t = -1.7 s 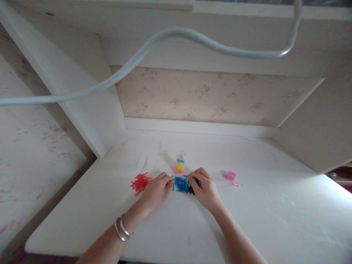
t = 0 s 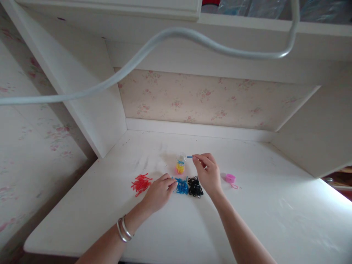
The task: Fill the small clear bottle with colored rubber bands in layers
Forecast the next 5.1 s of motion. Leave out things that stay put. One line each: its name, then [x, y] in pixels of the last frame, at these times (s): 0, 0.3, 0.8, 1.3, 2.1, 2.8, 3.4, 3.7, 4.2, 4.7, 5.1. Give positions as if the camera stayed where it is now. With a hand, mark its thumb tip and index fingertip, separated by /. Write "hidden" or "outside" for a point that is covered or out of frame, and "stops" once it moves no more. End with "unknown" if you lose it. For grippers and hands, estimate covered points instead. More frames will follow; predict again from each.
blue rubber band: [190, 157] [183, 154] hidden hidden hidden hidden hidden hidden hidden hidden hidden
blue rubber band: hidden hidden [174, 179] [176, 175] [181, 152] hidden hidden hidden hidden hidden hidden
blue rubber band: hidden hidden hidden hidden hidden hidden hidden hidden [188, 177] [187, 154] [182, 156]
left hand: [176, 183]/[178, 188] [175, 183]/[178, 186] [174, 183]/[179, 182] [176, 176]/[180, 177] [179, 152]/[180, 151] [174, 190]/[173, 190] [172, 181]/[172, 183] stops
right hand: [196, 158]/[192, 157] [188, 154]/[184, 153] [194, 158]/[190, 158] [197, 173]/[192, 174] [197, 177]/[192, 178] [187, 189]/[185, 188] [190, 183]/[186, 184] [191, 180]/[188, 181] [194, 178]/[191, 177] [192, 153]/[189, 153] [185, 154]/[182, 154]

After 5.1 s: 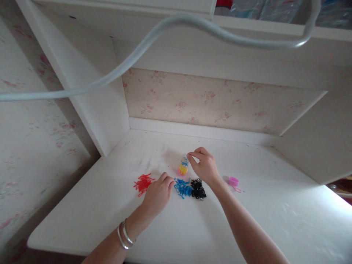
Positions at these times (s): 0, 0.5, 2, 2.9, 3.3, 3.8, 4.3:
blue rubber band: hidden hidden hidden [195, 160] [186, 156] hidden hidden
blue rubber band: hidden hidden hidden hidden hidden [177, 176] [188, 155]
left hand: [174, 182]/[173, 184] [174, 179]/[175, 182] [174, 184]/[175, 184] [174, 180]/[174, 183] [174, 180]/[173, 183] [174, 176]/[176, 179] [184, 153]/[185, 155]
right hand: [189, 155]/[186, 155] [199, 172]/[196, 175] [195, 176]/[191, 177] [201, 158]/[198, 160] [190, 153]/[188, 154] [198, 163]/[194, 165] [196, 179]/[191, 183]

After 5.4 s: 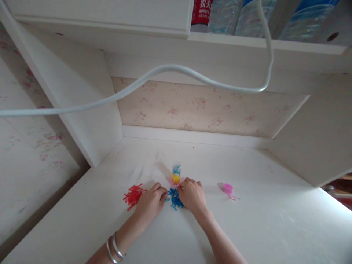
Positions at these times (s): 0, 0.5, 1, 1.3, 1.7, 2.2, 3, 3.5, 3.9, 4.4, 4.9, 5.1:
blue rubber band: hidden [183, 165] [176, 162] [175, 164] hidden hidden hidden hidden hidden hidden hidden hidden
blue rubber band: hidden hidden hidden hidden hidden hidden [167, 186] [177, 165] [177, 164] [178, 166] hidden hidden
left hand: [165, 193]/[167, 197] [165, 194]/[167, 196] [163, 192]/[165, 190] [164, 193]/[164, 195] [164, 193]/[164, 196] [163, 194]/[163, 197] [164, 185]/[165, 187] [173, 163]/[173, 165] [168, 162]/[170, 163] [165, 169]/[177, 164] stops
right hand: [181, 186]/[180, 191] [187, 166]/[184, 168] [181, 161]/[177, 162] [180, 161]/[176, 164] [187, 164]/[178, 163] [191, 174]/[183, 172] [182, 198]/[178, 201] stops

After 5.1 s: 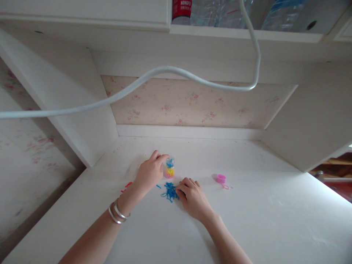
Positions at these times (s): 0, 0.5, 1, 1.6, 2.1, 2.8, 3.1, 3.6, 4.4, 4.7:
blue rubber band: hidden [179, 180] [178, 173] [169, 157] hidden hidden hidden hidden hidden hidden
blue rubber band: [158, 186] [159, 186] [159, 188] [159, 183] [161, 182] [169, 157] [170, 157] hidden hidden hidden
left hand: [160, 162]/[169, 158] [156, 186]/[159, 186] [154, 188]/[157, 189] [157, 186]/[160, 184] [158, 184]/[161, 184] [165, 156]/[166, 153] [166, 155]/[167, 153] [163, 189]/[165, 189] [159, 188]/[161, 191] [158, 185]/[159, 187]
right hand: [178, 189]/[176, 193] [183, 178]/[180, 182] [179, 173]/[179, 176] [171, 155]/[171, 156] [179, 160]/[178, 162] [187, 181]/[183, 184] [186, 183]/[182, 186] [174, 199]/[173, 199] [174, 192]/[171, 194] [181, 167]/[178, 169]

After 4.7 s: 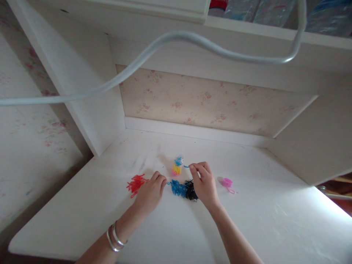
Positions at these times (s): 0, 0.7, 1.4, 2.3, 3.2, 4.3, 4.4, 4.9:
blue rubber band: [186, 166] [177, 158] hidden hidden hidden hidden hidden hidden
blue rubber band: [168, 183] [169, 182] [177, 161] hidden hidden hidden hidden hidden
blue rubber band: hidden hidden hidden hidden hidden [169, 180] [169, 181] [176, 161]
left hand: [165, 181]/[165, 184] [165, 181]/[165, 184] [173, 161]/[174, 162] [172, 177]/[174, 178] [169, 183]/[169, 185] [166, 181]/[166, 183] [166, 181]/[169, 182] [174, 161]/[174, 162]
right hand: [192, 167]/[188, 169] [181, 155]/[179, 157] [188, 182]/[184, 187] [181, 191]/[179, 195] [190, 178]/[184, 179] [189, 158]/[187, 159] [191, 164]/[189, 165] [177, 204]/[174, 205]

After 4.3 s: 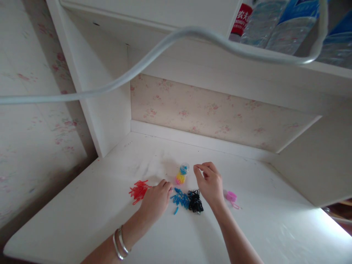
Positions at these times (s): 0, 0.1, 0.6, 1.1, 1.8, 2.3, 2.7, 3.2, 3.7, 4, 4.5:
blue rubber band: [173, 188] [173, 189] [183, 170] [188, 165] hidden hidden hidden hidden hidden hidden hidden
blue rubber band: [176, 210] [176, 210] hidden hidden hidden [194, 165] [185, 164] hidden hidden hidden hidden
blue rubber band: hidden hidden hidden hidden hidden hidden hidden hidden [178, 177] [187, 164] [187, 165]
left hand: [170, 189]/[170, 191] [170, 190]/[172, 190] [181, 170]/[181, 170] [187, 161]/[188, 164] [174, 197]/[176, 197] [170, 191]/[169, 194] [169, 188]/[168, 192] [169, 188]/[167, 191] [175, 176]/[175, 177] [184, 163]/[184, 164] [185, 163]/[185, 165]
right hand: [197, 167]/[193, 168] [198, 174]/[195, 174] [181, 215]/[178, 216] [180, 218]/[180, 219] [182, 208]/[177, 209] [198, 166]/[195, 165] [188, 162]/[186, 163] [192, 162]/[188, 162] [182, 205]/[180, 205] [183, 205]/[182, 208] [183, 204]/[181, 204]

